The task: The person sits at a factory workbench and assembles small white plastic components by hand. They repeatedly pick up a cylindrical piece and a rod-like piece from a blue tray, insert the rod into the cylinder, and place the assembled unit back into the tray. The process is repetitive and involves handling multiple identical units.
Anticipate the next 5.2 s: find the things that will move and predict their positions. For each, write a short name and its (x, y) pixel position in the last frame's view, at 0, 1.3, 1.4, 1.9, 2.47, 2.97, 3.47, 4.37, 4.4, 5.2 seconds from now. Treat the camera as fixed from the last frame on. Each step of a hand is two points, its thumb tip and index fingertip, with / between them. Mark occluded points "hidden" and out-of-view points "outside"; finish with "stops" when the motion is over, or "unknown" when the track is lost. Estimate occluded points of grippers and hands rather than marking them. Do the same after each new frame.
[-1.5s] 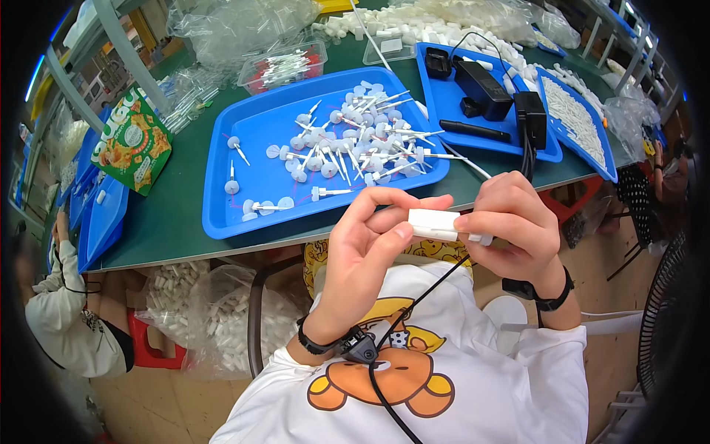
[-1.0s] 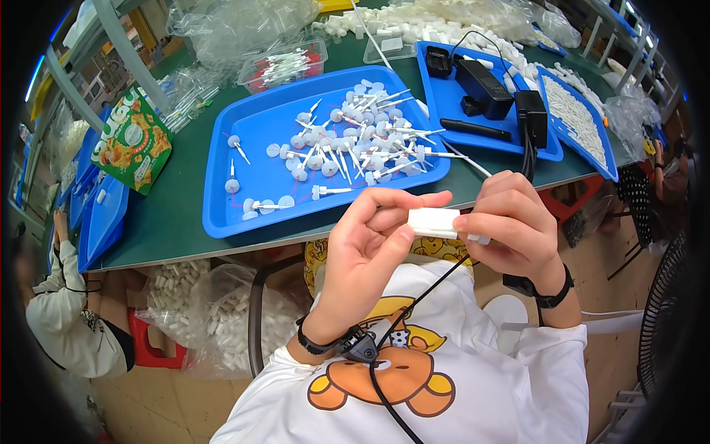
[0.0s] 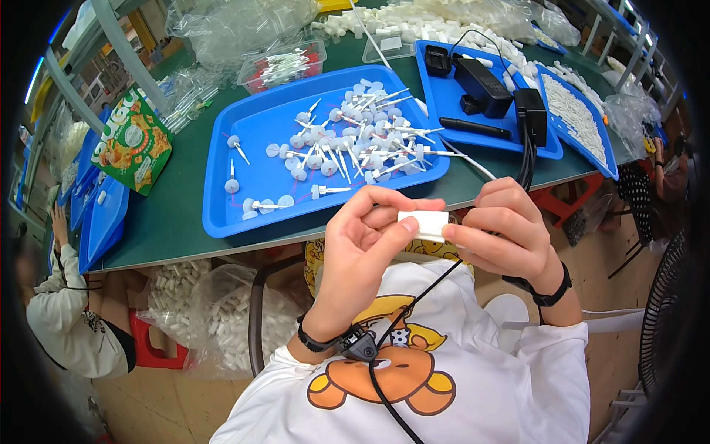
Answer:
white cylinder with capped rod and red wires: (425, 225) (430, 227) (432, 227) (426, 222) (426, 228) (425, 229) (428, 231) (433, 233) (432, 233) (442, 239)
left hand: (410, 222)/(413, 202) (425, 239)/(421, 207) (425, 238)/(421, 207) (421, 237)/(418, 208) (423, 243)/(425, 202) (413, 235)/(424, 200) (416, 234)/(432, 207) (434, 239)/(435, 217) (434, 239)/(435, 218) (442, 247)/(422, 204)
right hand: (459, 247)/(453, 226) (443, 250)/(462, 213) (444, 253)/(465, 213) (451, 250)/(460, 207) (445, 256)/(450, 222) (448, 257)/(442, 235) (447, 251)/(443, 216) (443, 247)/(451, 213) (444, 246)/(452, 213) (436, 272)/(438, 223)

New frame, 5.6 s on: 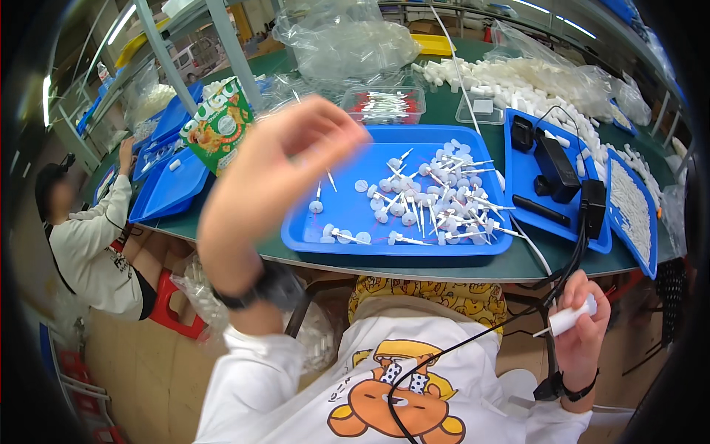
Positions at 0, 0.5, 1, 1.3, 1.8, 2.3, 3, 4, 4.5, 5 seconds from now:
white cylinder with capped rod and red wires: (571, 316) (574, 331) (581, 308) (580, 315) (570, 332) (550, 339) (545, 337) (568, 318) (558, 310) (546, 324)
clear plastic tube: hidden hidden hidden hidden hidden hidden (268, 148) (475, 298) (491, 311) (506, 320)
left hand: (355, 139)/(352, 136) (346, 95)/(343, 81) (352, 112)/(347, 93) (329, 126)/(322, 115) (306, 152)/(304, 142) (295, 172)/(297, 159) (274, 146)/(278, 134) (477, 313)/(508, 269) (492, 301)/(495, 283) (502, 339)/(526, 304)
right hand: (583, 316)/(572, 305) (581, 335)/(576, 322) (584, 311)/(579, 299) (585, 320)/(577, 308) (579, 338)/(571, 320) (550, 349)/(551, 329) (544, 346)/(545, 327) (543, 347)/(573, 304) (540, 328)/(563, 294) (528, 338)/(547, 310)

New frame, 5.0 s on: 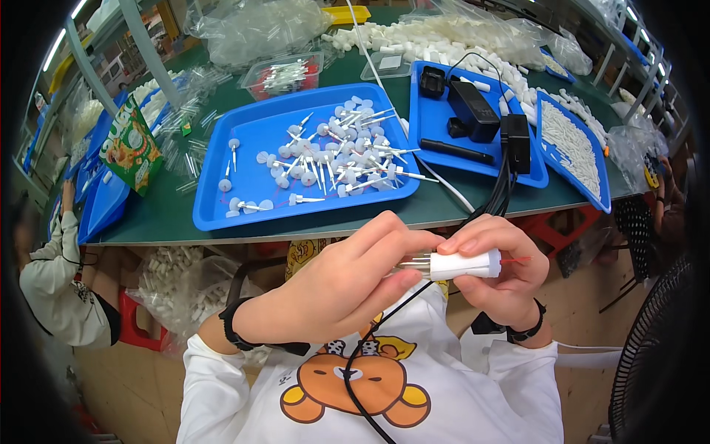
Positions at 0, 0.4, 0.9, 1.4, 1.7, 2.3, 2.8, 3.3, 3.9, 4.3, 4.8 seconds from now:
white cylinder with capped rod and red wires: (465, 264) (457, 264) (443, 269) (440, 277) (439, 272) (429, 269) (414, 261) (409, 261) (402, 270) stops
clear plastic tube: (413, 264) (410, 270) (404, 282) (420, 284) (419, 279) (417, 271) (400, 265) (401, 270) (394, 277) (400, 280) (400, 278)
left hand: (414, 286)/(434, 244) (423, 289)/(426, 249) (427, 294)/(429, 265) (424, 283)/(436, 285) (422, 282)/(434, 288) (420, 273)/(432, 275) (418, 264)/(435, 259) (406, 249)/(428, 251) (404, 245)/(423, 265) (413, 243)/(434, 264) (405, 248)/(419, 267)
right hand: (449, 283)/(460, 247) (442, 282)/(455, 245) (437, 294)/(437, 259) (443, 293)/(439, 266) (433, 290)/(429, 269) (424, 282)/(422, 255) (422, 272)/(414, 239) (420, 264)/(407, 226) (422, 262)/(398, 229) (419, 249)/(357, 255) (424, 251)/(350, 249)

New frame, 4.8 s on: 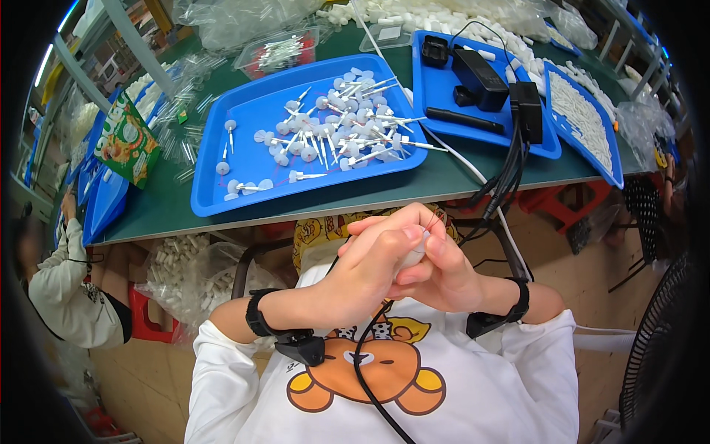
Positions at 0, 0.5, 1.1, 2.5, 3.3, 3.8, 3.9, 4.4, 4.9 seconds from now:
white cylinder with capped rod and red wires: (414, 252) (426, 246) (421, 258) (398, 245) (389, 247) (286, 239) (280, 238) (288, 236) (300, 238)
clear plastic tube: (410, 256) (424, 253) (418, 263) (396, 251) (388, 252) (285, 242) (281, 242) (289, 242) (300, 244)
left hand: (414, 222)/(431, 243) (426, 215)/(448, 232) (429, 227)/(444, 247) (396, 211)/(444, 213) (378, 195)/(425, 215) (276, 210)/(320, 203) (262, 206)/(309, 200) (257, 215)/(313, 178) (281, 231)/(309, 188)
right hand: (436, 225)/(355, 226) (475, 190)/(382, 223) (441, 246)/(379, 233) (412, 214)/(380, 274) (434, 199)/(379, 225) (497, 172)/(422, 201) (499, 172)/(427, 204) (492, 173)/(432, 212) (492, 176)/(434, 215)

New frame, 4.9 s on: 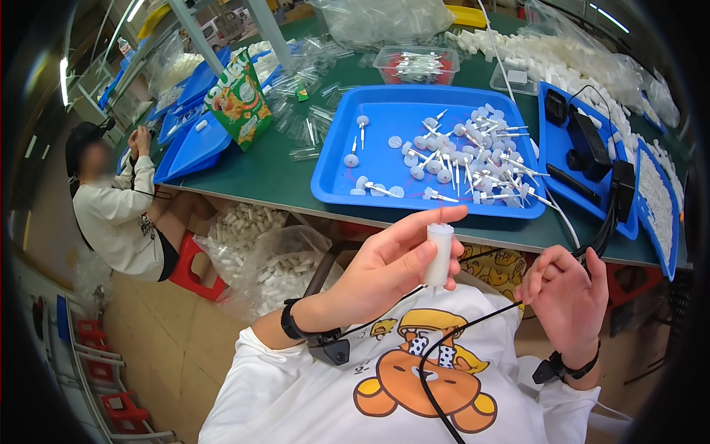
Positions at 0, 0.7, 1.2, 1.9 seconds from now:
white cylinder with capped rod and red wires: (438, 254) (396, 251) (255, 246) hidden
clear plastic tube: (437, 260) (393, 265) (256, 249) hidden
left hand: (431, 244)/(453, 210) (415, 237)/(424, 236) (249, 228)/(256, 226) (265, 207)/(275, 209)
right hand: (592, 243)/(544, 264) (590, 242)/(542, 261) (595, 237)/(554, 255) (497, 311)/(488, 307)

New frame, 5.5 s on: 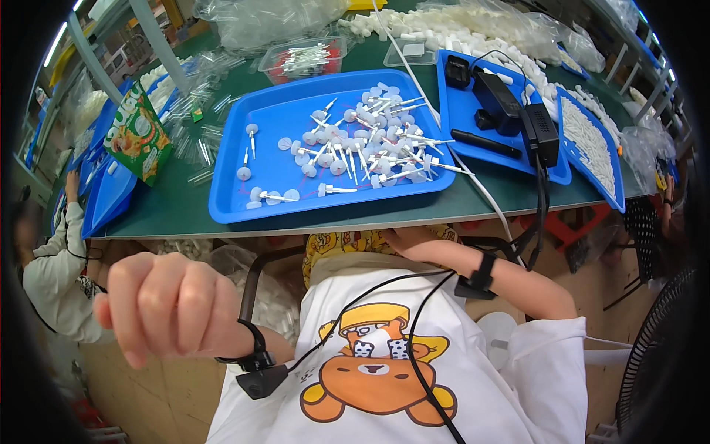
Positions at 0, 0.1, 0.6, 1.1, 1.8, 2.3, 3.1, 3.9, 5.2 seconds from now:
white rod with round cap: (252, 137) (252, 137) (252, 137) (252, 137) (252, 137) (252, 137) (260, 136) (264, 124) hidden
left hand: (95, 305)/(140, 353) (72, 333)/(122, 374) (291, 175)/(311, 199) (385, 176)/(388, 186) (424, 275)/(415, 281) (246, 152)/(241, 145) (199, 181)/(196, 166) (226, 163)/(225, 155) (327, 206)/(331, 185)

